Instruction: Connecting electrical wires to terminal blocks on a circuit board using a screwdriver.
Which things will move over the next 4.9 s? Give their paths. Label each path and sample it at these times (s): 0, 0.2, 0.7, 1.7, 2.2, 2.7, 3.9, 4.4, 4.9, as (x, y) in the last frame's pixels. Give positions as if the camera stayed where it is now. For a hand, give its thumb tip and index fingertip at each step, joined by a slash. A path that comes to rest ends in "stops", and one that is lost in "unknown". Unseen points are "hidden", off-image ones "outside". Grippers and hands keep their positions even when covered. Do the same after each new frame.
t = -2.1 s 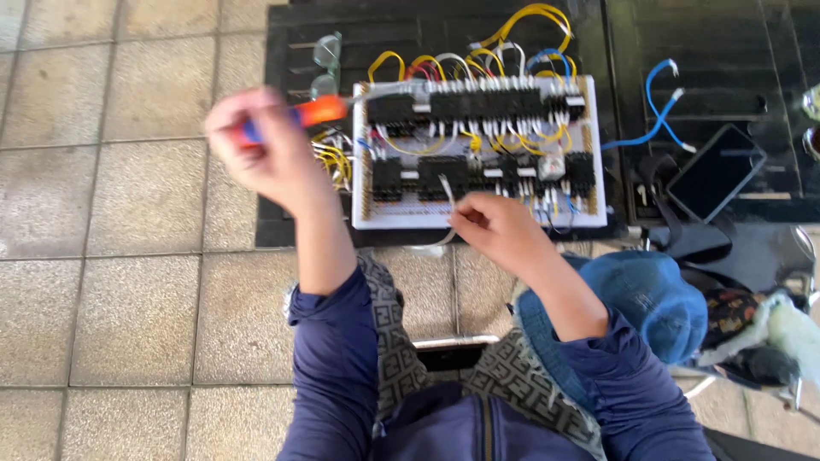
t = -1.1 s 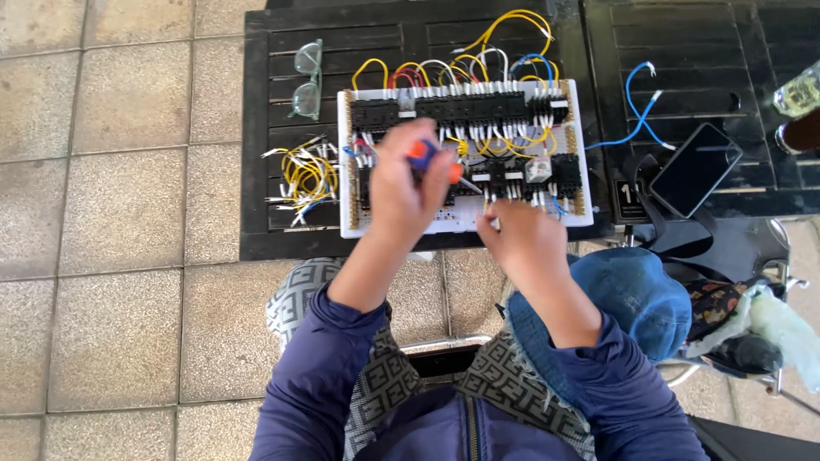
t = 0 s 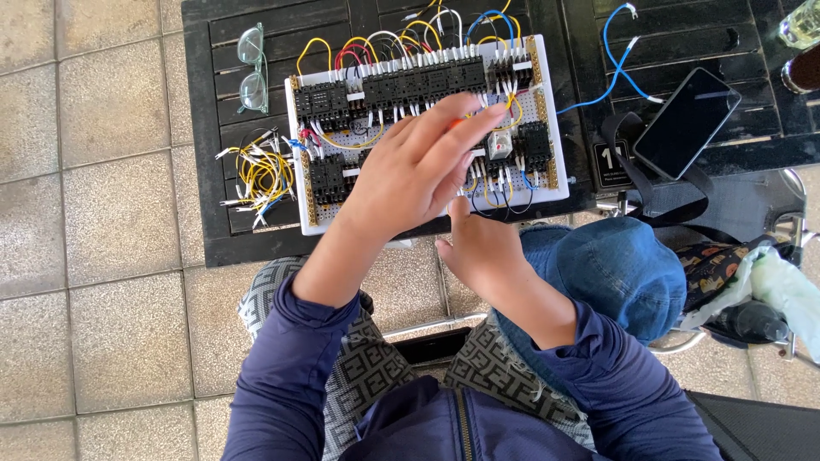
orange and blue screwdriver: (457, 128) (454, 130) (447, 135) (436, 138) (452, 148) (441, 140) (446, 138) (467, 179) (462, 169)
left hand: (467, 151)/(497, 110) (483, 127)/(485, 125) (487, 127)/(444, 117) (458, 130)/(453, 95) (468, 141)/(477, 111) (461, 131)/(463, 99) (471, 126)/(455, 110) (474, 160)/(506, 126) (487, 167)/(483, 104)
right hand: (443, 244)/(462, 217) (444, 229)/(458, 196) (462, 232)/(450, 207) (466, 197)/(469, 190) (465, 201)/(473, 194) (464, 203)/(471, 192) (464, 214)/(474, 214) (473, 205)/(482, 204) (464, 200)/(477, 205)

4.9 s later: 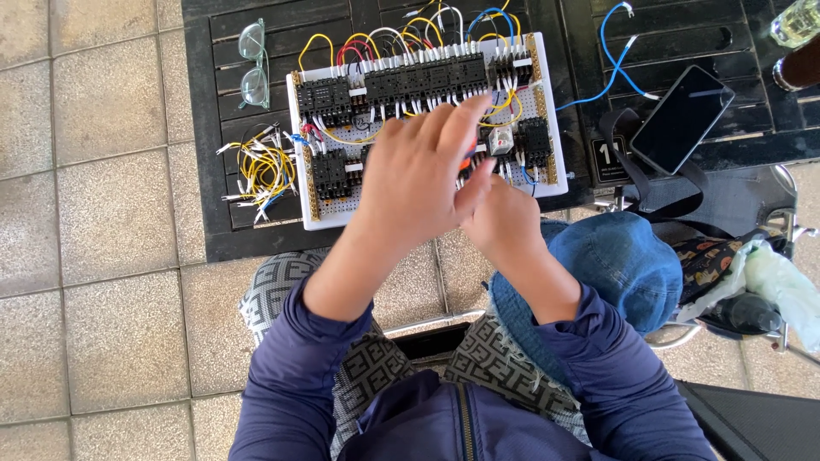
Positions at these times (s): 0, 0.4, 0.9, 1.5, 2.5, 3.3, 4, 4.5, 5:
orange and blue screwdriver: (466, 160) (312, 143) (127, 123) (140, 97) hidden (468, 149) (466, 135) (473, 130) (496, 137)
short yellow wire: (449, 226) (444, 234) (367, 229) (302, 159) hidden hidden hidden hidden hidden
left hand: (491, 158)/(487, 96) (472, 138)/(473, 96) (49, 134)/(67, 132) (79, 124)/(65, 111) (498, 173)/(527, 153) (479, 149)/(478, 96) (487, 144)/(480, 98) (486, 138)/(490, 90) (491, 144)/(520, 88)
right hand: (465, 195)/(477, 200) (467, 222)/(474, 226) (378, 218)/(384, 220) (305, 166)/(305, 163) (470, 196)/(479, 208) (482, 250)/(483, 256) (467, 191)/(486, 189) (494, 187)/(482, 184) (477, 188)/(484, 187)

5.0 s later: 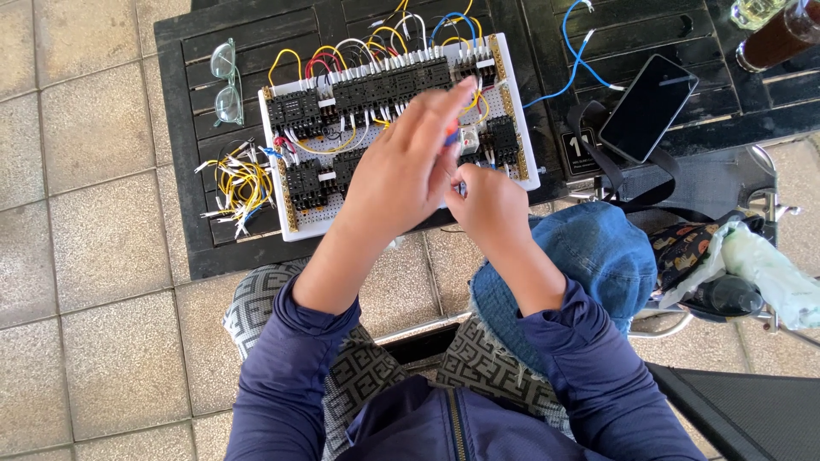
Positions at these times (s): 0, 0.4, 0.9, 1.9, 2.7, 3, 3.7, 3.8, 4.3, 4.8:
orange and blue screwdriver: (451, 137) (444, 130) (436, 120) hidden (447, 130) (446, 134) (446, 117) (447, 118) (455, 133) (452, 135)
left hand: (449, 144)/(466, 88) (474, 122)/(445, 114) (452, 116)/(451, 71) (481, 144)/(464, 90) (474, 123)/(436, 115) (468, 127)/(465, 102) (470, 119)/(465, 85) (470, 121)/(467, 87) (472, 127)/(469, 102) (455, 133)/(482, 94)
right hand: (451, 189)/(459, 187) (449, 188)/(458, 192) (462, 177)/(470, 199) (459, 191)/(458, 198) (459, 193)/(462, 204) (462, 197)/(464, 210) (458, 213)/(452, 216) (475, 188)/(474, 194) (468, 191)/(469, 196) (467, 196)/(472, 210)

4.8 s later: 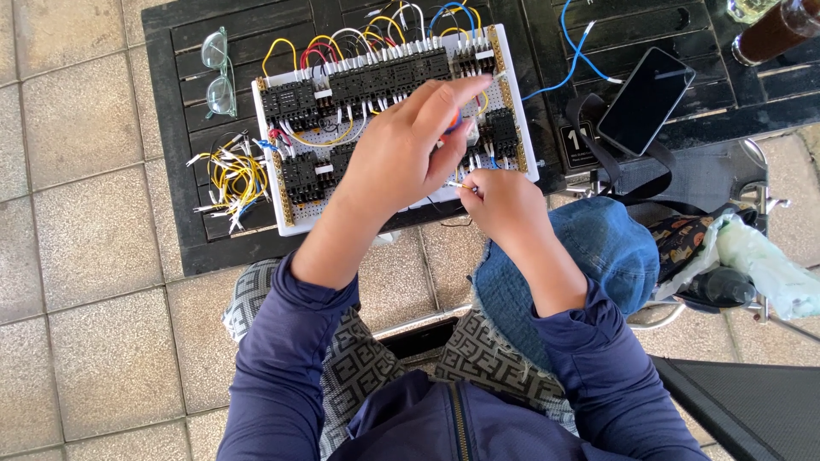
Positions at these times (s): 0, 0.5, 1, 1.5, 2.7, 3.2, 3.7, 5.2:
orange and blue screwdriver: (452, 125) (451, 119) (354, 100) (57, 176) (339, 151) (432, 115) (474, 127) (451, 113)
thin dark blue wire: (461, 188) (461, 194) (470, 172) (301, 203) hidden hidden hidden hidden
left hand: (455, 123)/(484, 83) (476, 109)/(467, 36) (332, 69)/(311, 33) (33, 184)/(40, 165) (300, 111)/(299, 88) (470, 131)/(475, 91) (507, 129)/(460, 118) (472, 123)/(471, 69)
right hand: (465, 189)/(470, 203) (467, 199)/(486, 213) (471, 176)/(464, 168) (318, 209)/(304, 194) (459, 135)/(460, 135) (467, 201)/(468, 178) (465, 181)/(482, 204) (475, 170)/(495, 170)

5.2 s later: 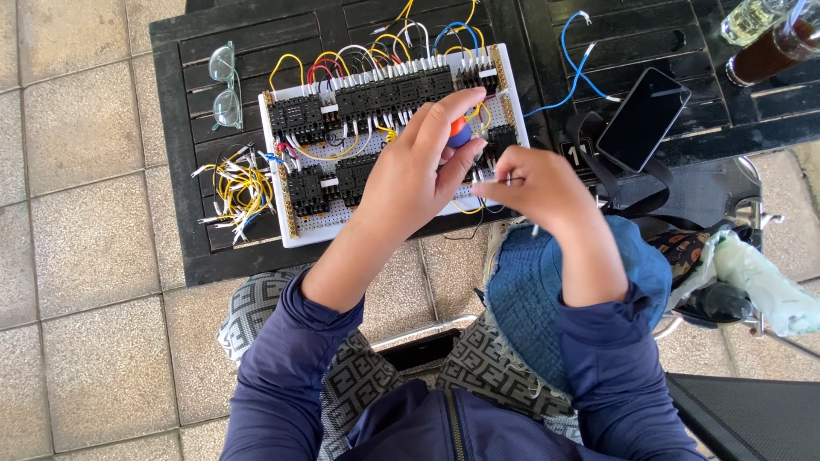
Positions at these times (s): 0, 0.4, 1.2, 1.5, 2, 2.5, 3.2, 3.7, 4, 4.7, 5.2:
orange and blue screwdriver: (459, 133) (507, 146) (481, 142) (471, 141) (456, 138) (483, 146) (490, 146) (482, 142) (476, 138) (458, 127) (118, 197)
short yellow wire: (470, 210) (470, 210) (470, 210) (470, 210) (470, 210) (470, 210) (470, 210) (470, 220) (471, 227) (451, 237) (342, 220)
left hand: (478, 143)/(478, 92) (503, 158)/(523, 101) (528, 135)/(531, 98) (530, 135)/(523, 109) (447, 131)/(443, 100) (478, 152)/(502, 111) (474, 146)/(512, 98) (545, 121)/(516, 120) (537, 123)/(562, 72) (413, 117)/(409, 77) (50, 192)/(60, 179)
right hand: (478, 186)/(497, 185) (479, 191)/(491, 203) (478, 215)/(498, 212) (488, 215)/(516, 208) (508, 219)/(518, 217) (517, 155)/(520, 136) (505, 171)/(496, 174) (484, 189)/(503, 194) (479, 206)/(496, 206) (469, 221)/(472, 220) (375, 227)/(378, 219)

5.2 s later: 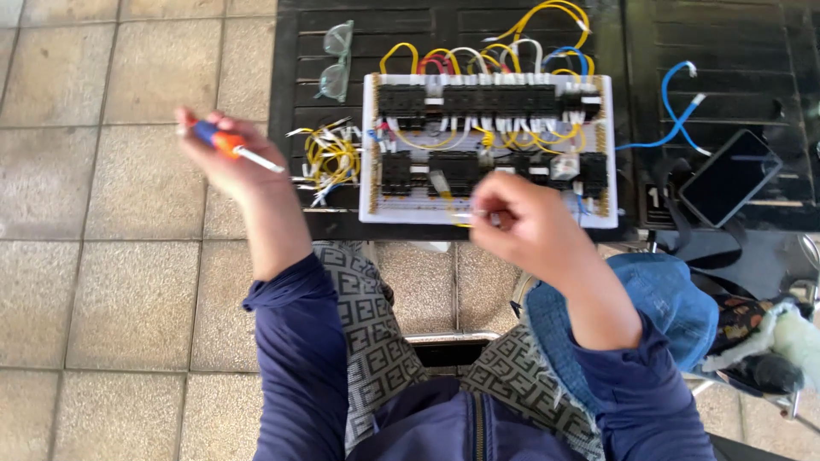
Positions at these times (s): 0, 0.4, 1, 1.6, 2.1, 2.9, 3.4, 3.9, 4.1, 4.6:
orange and blue screwdriver: (228, 142) (217, 143) (215, 140) (377, 110) (583, 166) hidden hidden (464, 249) (359, 221) (420, 238)
short yellow wire: (451, 207) (312, 145) (293, 141) hidden hidden hidden hidden hidden hidden hidden
thin black wire: hidden (557, 236) (557, 236) (537, 241) (524, 244) (523, 250) (522, 256) (528, 216) (522, 207) (478, 231)
left hand: (177, 124)/(186, 115) (153, 127)/(166, 119) (164, 124)/(159, 112) (312, 79)/(325, 63) (590, 175)/(616, 135) (630, 180)/(623, 167) (659, 173)/(683, 148) (500, 252)/(495, 218) (496, 237)/(494, 240) (489, 250)/(494, 258)
right hand: (470, 222)/(476, 215) (342, 160)/(337, 162) (328, 130)/(308, 120) (561, 189)/(552, 190) (546, 222)/(553, 222) (549, 229)/(557, 245) (524, 265)/(535, 274) (520, 217)/(514, 212) (522, 209)/(513, 205) (495, 235)/(482, 228)

